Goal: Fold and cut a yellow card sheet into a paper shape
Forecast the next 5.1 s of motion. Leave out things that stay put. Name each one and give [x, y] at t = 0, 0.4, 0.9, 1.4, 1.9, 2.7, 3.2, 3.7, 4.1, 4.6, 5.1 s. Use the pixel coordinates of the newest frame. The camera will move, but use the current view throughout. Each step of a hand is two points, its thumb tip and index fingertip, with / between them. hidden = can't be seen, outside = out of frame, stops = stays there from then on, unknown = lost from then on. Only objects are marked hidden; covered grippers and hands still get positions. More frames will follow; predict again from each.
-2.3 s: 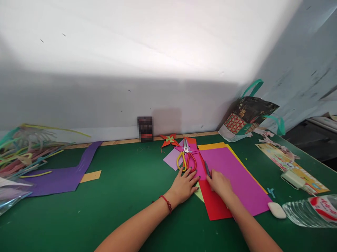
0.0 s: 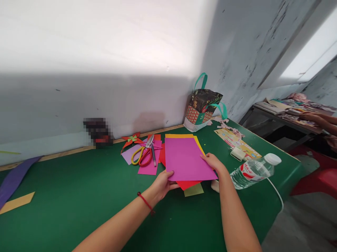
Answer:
stack of coloured card with magenta top sheet: [187, 160] [188, 155] [176, 160] outside outside [91, 246] outside outside [86, 251] [107, 234] [163, 175]
left hand: [174, 171]/[176, 168] [164, 165]/[173, 168] [151, 175]/[158, 172] outside outside outside/[45, 230] outside/[28, 229] outside/[47, 246] outside outside outside/[7, 250]
right hand: [201, 155]/[202, 158] [205, 149]/[203, 146] [205, 175]/[207, 158] [112, 226]/[120, 204] [116, 226]/[125, 205] [133, 208]/[139, 197] [129, 216]/[133, 200] [125, 219]/[130, 203] [120, 227]/[125, 207] [133, 214]/[139, 195] [166, 185]/[167, 174]

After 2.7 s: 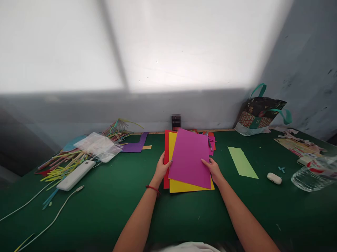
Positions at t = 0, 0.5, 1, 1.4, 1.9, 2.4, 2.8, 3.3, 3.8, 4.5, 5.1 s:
stack of coloured card with magenta top sheet: [190, 159] [190, 158] [188, 160] [187, 161] [195, 158] [224, 143] [194, 156] [190, 163] [189, 164] [187, 166] [184, 167]
yellow card sheet: [173, 160] [172, 157] [167, 161] [165, 162] [168, 156] [171, 167] [157, 170] stops
left hand: [172, 159]/[169, 150] [170, 157]/[164, 148] [167, 157]/[168, 158] [165, 156]/[165, 160] [153, 154]/[155, 157] [152, 160]/[151, 157] [158, 152]/[165, 151] [166, 157]/[160, 149] [168, 158]/[169, 152] [164, 155]/[167, 154] [162, 156]/[163, 160]
right hand: [202, 159]/[203, 158] [202, 159]/[201, 157] [200, 160]/[199, 157] [198, 162]/[197, 157] [205, 158]/[205, 154] [224, 153]/[224, 150] [205, 158]/[204, 154] [200, 163]/[199, 158] [200, 163]/[198, 159] [199, 164]/[197, 160] [195, 165]/[193, 158]

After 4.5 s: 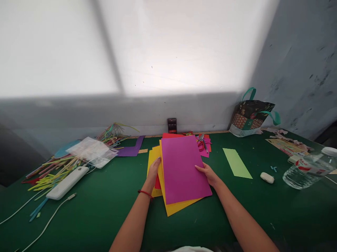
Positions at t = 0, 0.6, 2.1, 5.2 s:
stack of coloured card with magenta top sheet: [184, 169] [180, 171] [197, 152] [174, 169]
orange card sheet: [161, 165] [157, 165] [164, 178] [164, 186]
left hand: [161, 158]/[164, 158] [158, 160]/[160, 163] [146, 156]/[147, 155] [157, 159]/[158, 161]
right hand: [195, 166]/[193, 162] [191, 168]/[189, 161] [208, 157]/[207, 152] [196, 151]/[185, 151]

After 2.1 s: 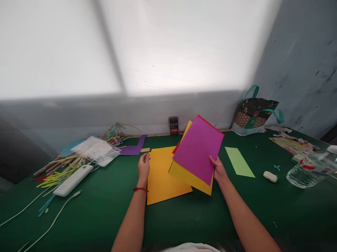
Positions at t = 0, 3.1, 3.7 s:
stack of coloured card with magenta top sheet: [198, 150] [176, 168] [173, 154]
orange card sheet: [166, 176] [165, 184] [165, 184]
left hand: [148, 155]/[149, 154] [158, 158]/[160, 160] [155, 158]/[154, 152]
right hand: [209, 156]/[209, 151] [197, 150]/[187, 150] [191, 159]/[191, 151]

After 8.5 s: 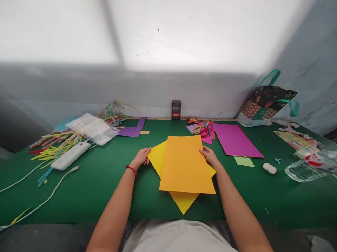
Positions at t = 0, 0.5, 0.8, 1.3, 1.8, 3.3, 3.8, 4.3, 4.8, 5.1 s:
yellow card sheet: [158, 160] [160, 155] [175, 145] [163, 143] [166, 139] [170, 148] [168, 146] [169, 153] [167, 145] [167, 150]
orange card sheet: [186, 164] [187, 156] [189, 152] [192, 147] [209, 134] [214, 138] stops
left hand: [153, 148]/[153, 154] [153, 149]/[154, 149] [147, 145]/[149, 145] [147, 149]/[149, 146] [142, 147]/[144, 143] [144, 148]/[144, 143] [163, 159]/[172, 152] [162, 155]/[163, 158] [152, 146]/[153, 143] [151, 146]/[154, 141]

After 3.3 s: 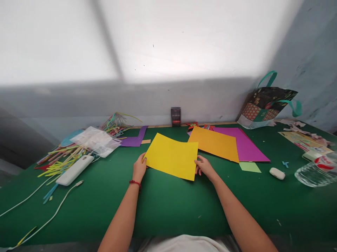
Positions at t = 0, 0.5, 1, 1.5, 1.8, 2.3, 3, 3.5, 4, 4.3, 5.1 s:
yellow card sheet: [172, 156] [170, 154] [171, 162] [168, 155] [169, 160] [179, 164] [172, 151] [182, 151] [182, 154] stops
left hand: [146, 158]/[145, 152] [165, 168]/[174, 161] [164, 165]/[165, 168] [154, 156]/[154, 153] [152, 156]/[155, 150] [171, 164]/[175, 162] [163, 159]/[165, 156] [177, 159]/[177, 162] [176, 156]/[175, 152] [176, 159]/[173, 154] [176, 158]/[174, 158]
right hand: [192, 159]/[191, 157] [188, 156]/[186, 157] [190, 161]/[189, 156] [190, 165]/[187, 167] [187, 171]/[184, 172] [185, 161]/[183, 162] [187, 158]/[193, 146] [184, 159]/[186, 149] [184, 158]/[184, 152] [183, 161]/[183, 155] [184, 162]/[182, 156]

